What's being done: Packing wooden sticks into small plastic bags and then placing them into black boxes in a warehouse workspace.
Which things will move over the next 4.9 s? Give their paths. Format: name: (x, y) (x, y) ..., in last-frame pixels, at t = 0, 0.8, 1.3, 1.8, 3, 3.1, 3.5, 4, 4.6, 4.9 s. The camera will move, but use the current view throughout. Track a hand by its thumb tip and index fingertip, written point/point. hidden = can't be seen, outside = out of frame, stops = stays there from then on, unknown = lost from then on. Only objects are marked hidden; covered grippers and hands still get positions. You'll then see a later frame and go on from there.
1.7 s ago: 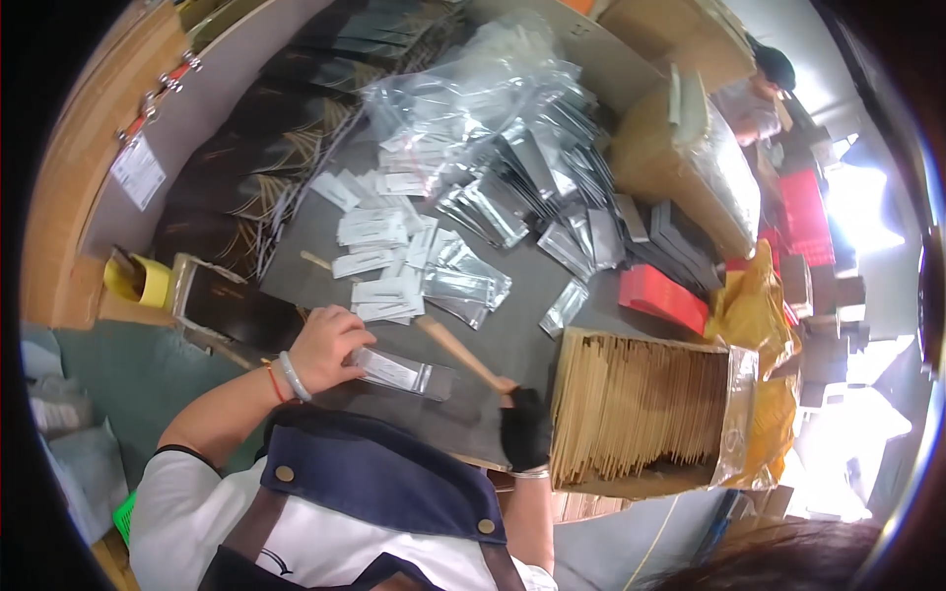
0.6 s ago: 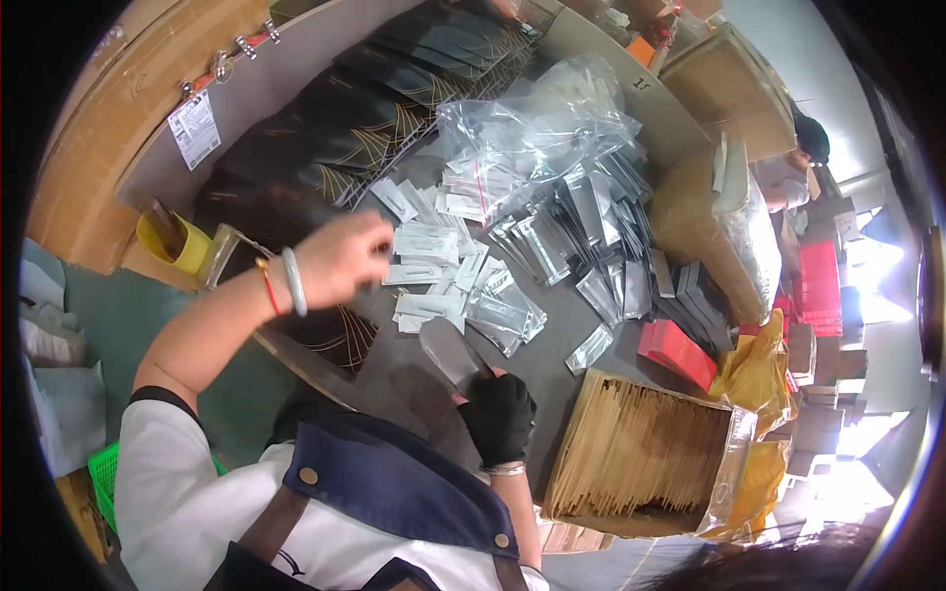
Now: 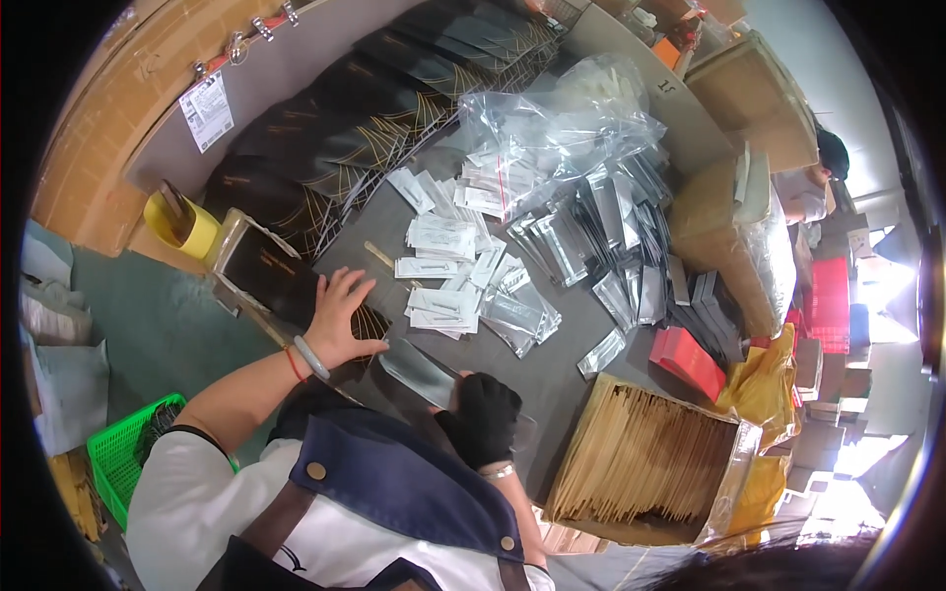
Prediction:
flat metal guide blade: (429, 380) (440, 384) (440, 384) (440, 384) (454, 372) (444, 374) (436, 378) (421, 372) (478, 397) (478, 397)
pair of wooden sticks: hidden hidden (653, 454) (442, 385) hidden hidden hidden hidden hidden hidden
silver packet with white sachet: hidden (507, 311) (497, 339) (422, 377) hidden hidden hidden hidden hidden hidden
left hand: (379, 350)/(369, 283) (473, 304)/(474, 299) (473, 338)/(477, 326) (366, 380)/(392, 334) (379, 340)/(373, 283) (381, 350)/(371, 287) (380, 352)/(374, 289) (419, 328)/(428, 300) (507, 305)/(519, 296) (505, 304)/(527, 286)
right hand: (433, 407)/(461, 373) (597, 479)/(605, 482) (609, 488)/(611, 486) (483, 418)/(485, 402) (455, 407)/(487, 381) (448, 407)/(481, 380) (441, 410)/(472, 382) (436, 381)/(469, 357) (591, 477)/(597, 479) (593, 475)/(594, 478)

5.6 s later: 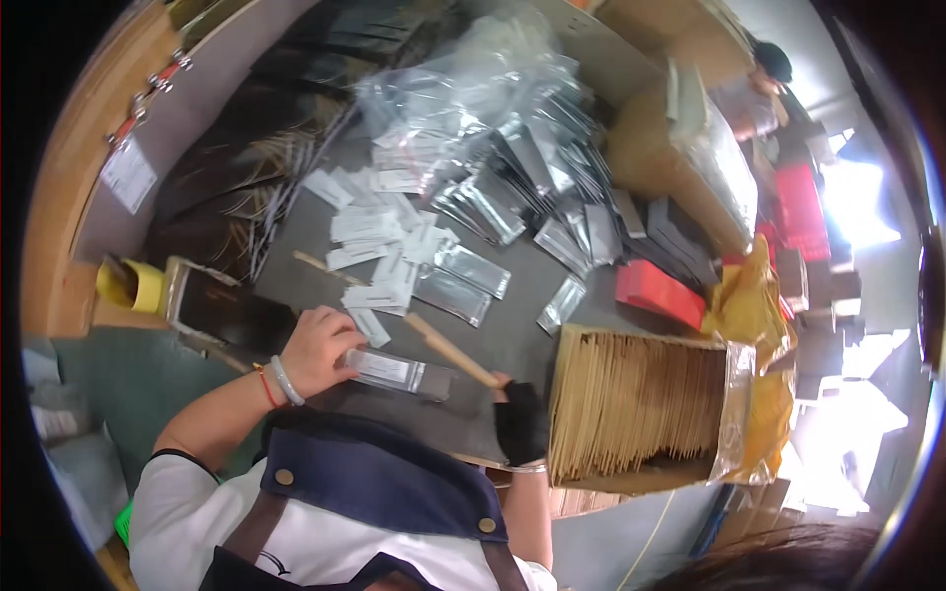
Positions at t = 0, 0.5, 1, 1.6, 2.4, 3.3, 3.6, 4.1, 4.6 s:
flat metal guide blade: (429, 383) (429, 383) (370, 367) (368, 366) (421, 380) (421, 380) (421, 380) (421, 380) (398, 352)
pair of wooden sticks: (454, 353) (403, 364) hidden hidden hidden hidden hidden hidden hidden
pair of wooden sticks: hidden hidden hidden hidden hidden (481, 345) (388, 367) hidden hidden
black gold-patterned sleeve: hidden hidden hidden (242, 318) (244, 313) (244, 313) (246, 321) (262, 319) (202, 223)
left hand: (350, 379)/(358, 347) (349, 386)/(361, 336) (337, 353)/(347, 350) (334, 355)/(315, 298) (387, 285)/(388, 282) (374, 370)/(377, 350) (335, 386)/(346, 338) (364, 372)/(380, 344) (302, 284)/(300, 253)
right hand: (503, 396)/(503, 382) (438, 377)/(441, 368) (405, 392)/(423, 356) (410, 398)/(433, 363) (584, 425)/(597, 423) (518, 396)/(518, 385) (435, 391)/(431, 371) (378, 377)/(398, 349) (418, 390)/(444, 359)

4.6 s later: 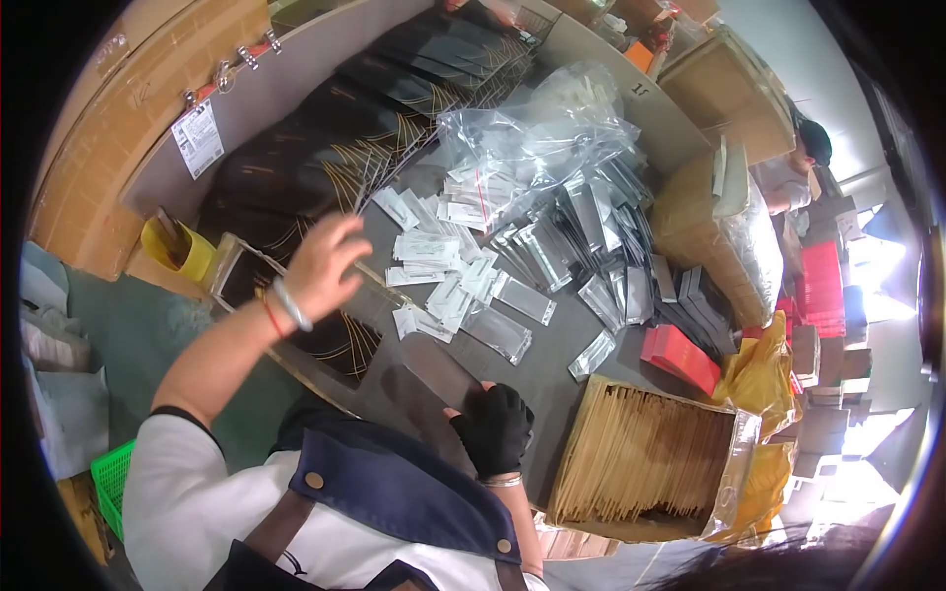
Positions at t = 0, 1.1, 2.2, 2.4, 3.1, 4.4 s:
flat metal guide blade: (446, 374) (427, 389) stops
pair of wooden sticks: hidden hidden (579, 400) (453, 381) hidden hidden
silver packet with white sachet: hidden hidden (455, 379) (423, 384) hidden hidden
black gold-patterned sleeve: (318, 328) (318, 328) (318, 328) (318, 328) (305, 312) hidden
left hand: (361, 291)/(367, 262) (399, 286)/(396, 281) (446, 375)/(452, 361) (391, 388)/(405, 358) (401, 383)/(423, 363) (376, 364)/(367, 304)
right hand: (451, 413)/(482, 388) (564, 439)/(587, 433) (588, 459)/(586, 455) (497, 423)/(497, 408) (417, 392)/(438, 372) (424, 415)/(451, 383)

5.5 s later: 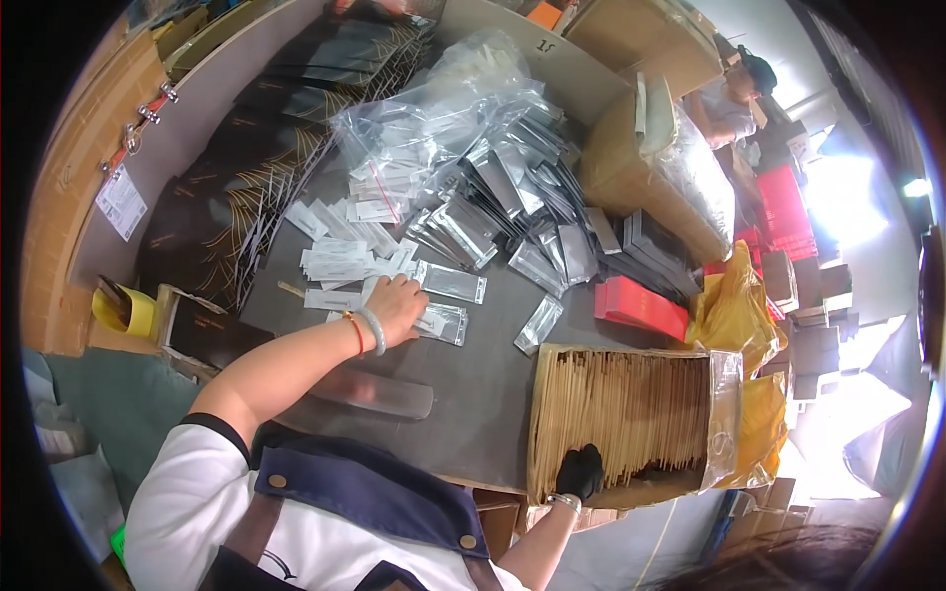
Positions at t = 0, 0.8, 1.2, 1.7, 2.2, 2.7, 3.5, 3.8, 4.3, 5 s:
flat metal guide blade: (378, 393) (378, 393) (378, 393) (350, 379) (347, 387) (317, 388) (384, 400) stops
silver packet with white sachet: (436, 321) (360, 390) (360, 390) hidden hidden hidden hidden hidden hidden hidden
silver packet with white sachet: hidden hidden hidden hidden hidden hidden (435, 319) (435, 323) (373, 393) hidden
black gold-patterned sleeve: (225, 337) (234, 341) (246, 349) (246, 320) hidden hidden hidden hidden hidden hidden
black gold-patterned sleeve: hidden hidden hidden hidden (220, 343) (221, 343) (229, 342) (229, 342) (229, 342) (263, 356)
left hand: (411, 333)/(421, 309) (319, 407)/(324, 360) (336, 412)/(346, 364) (316, 364)/(322, 364) (320, 381)/(298, 326) (322, 381)/(301, 324) (413, 322)/(413, 310) (411, 329)/(418, 307) (339, 398)/(345, 366) (341, 398)/(357, 359)
right hand: (575, 452)/(580, 454) (440, 417)/(437, 399) (412, 402)/(418, 390) (388, 418)/(406, 380) (394, 421)/(416, 386) (359, 418)/(378, 382) (573, 451)/(583, 449) (577, 453)/(586, 450) (475, 417)/(476, 401) (353, 398)/(361, 372)

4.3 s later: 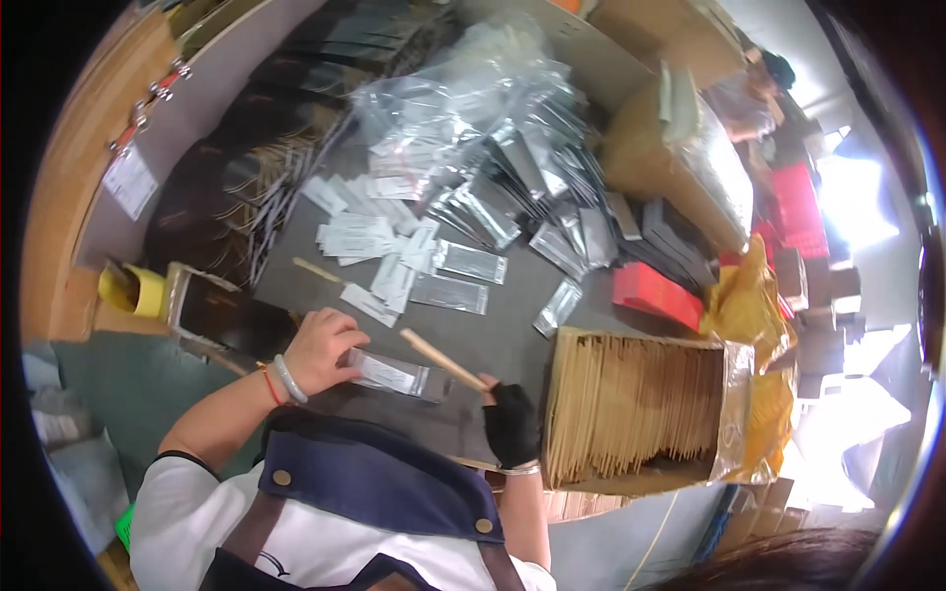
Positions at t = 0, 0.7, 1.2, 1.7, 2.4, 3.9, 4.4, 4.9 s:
flat metal guide blade: (432, 384) (432, 384) (411, 348) (378, 365) (415, 378) (415, 378) (415, 378) (407, 349)
pair of wooden sticks: hidden hidden hidden hidden hidden (415, 378) (394, 369) hidden
silver packet with white sachet: hidden hidden hidden (463, 262) (463, 262) (463, 262) (386, 371) hidden
black gold-patterned sleeve: (245, 321) (277, 334) (220, 222) hidden hidden hidden hidden hidden
black gold-patterned sleeve: hidden hidden (263, 333) (239, 321) (233, 316) (246, 321) (259, 328) (238, 261)
left hand: (354, 377)/(361, 344) (355, 377)/(373, 338) (281, 263)/(292, 253) (332, 359)/(311, 306) (412, 279)/(405, 253) (329, 383)/(337, 336) (351, 391)/(367, 345) (308, 308)/(314, 309)
right hand: (490, 398)/(493, 383) (367, 378)/(376, 351) (419, 391)/(446, 360) (405, 398)/(422, 361) (426, 368)/(450, 338) (468, 408)/(464, 388) (416, 377)/(423, 370) (412, 392)/(436, 355)

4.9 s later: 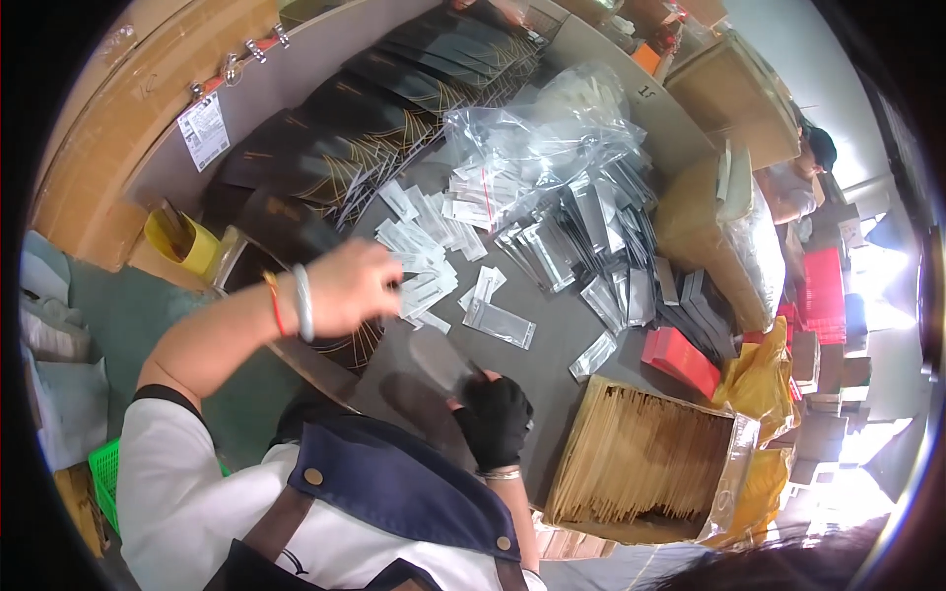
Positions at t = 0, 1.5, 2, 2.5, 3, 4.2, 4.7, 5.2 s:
flat metal guide blade: (449, 366) (433, 388) (433, 388) (433, 388) (434, 377) (484, 403) stops
pair of wooden sticks: hidden hidden (634, 439) (421, 377) hidden hidden hidden hidden
silver packet with white sachet: (500, 324) (497, 322) (458, 370) (416, 384) hidden hidden hidden hidden
black gold-patterned sleeve: (333, 340) (333, 340) (333, 340) (299, 312) (306, 309) hidden hidden hidden
pile of black gold-patterned sleeves: (362, 121) (362, 121) (362, 121) (362, 121) (362, 121) (404, 87) stops
left hand: (369, 308)/(375, 310) (463, 310)/(466, 306) (436, 369)/(442, 358) (376, 393)/(399, 349) (399, 380)/(419, 366) (351, 194)/(364, 120) stops
right hand: (446, 407)/(476, 378) (589, 479)/(598, 481) (611, 481)/(612, 478) (456, 399)/(456, 385) (414, 393)/(437, 366) (517, 260)/(548, 220) (569, 239)/(601, 211) (569, 237)/(592, 209)

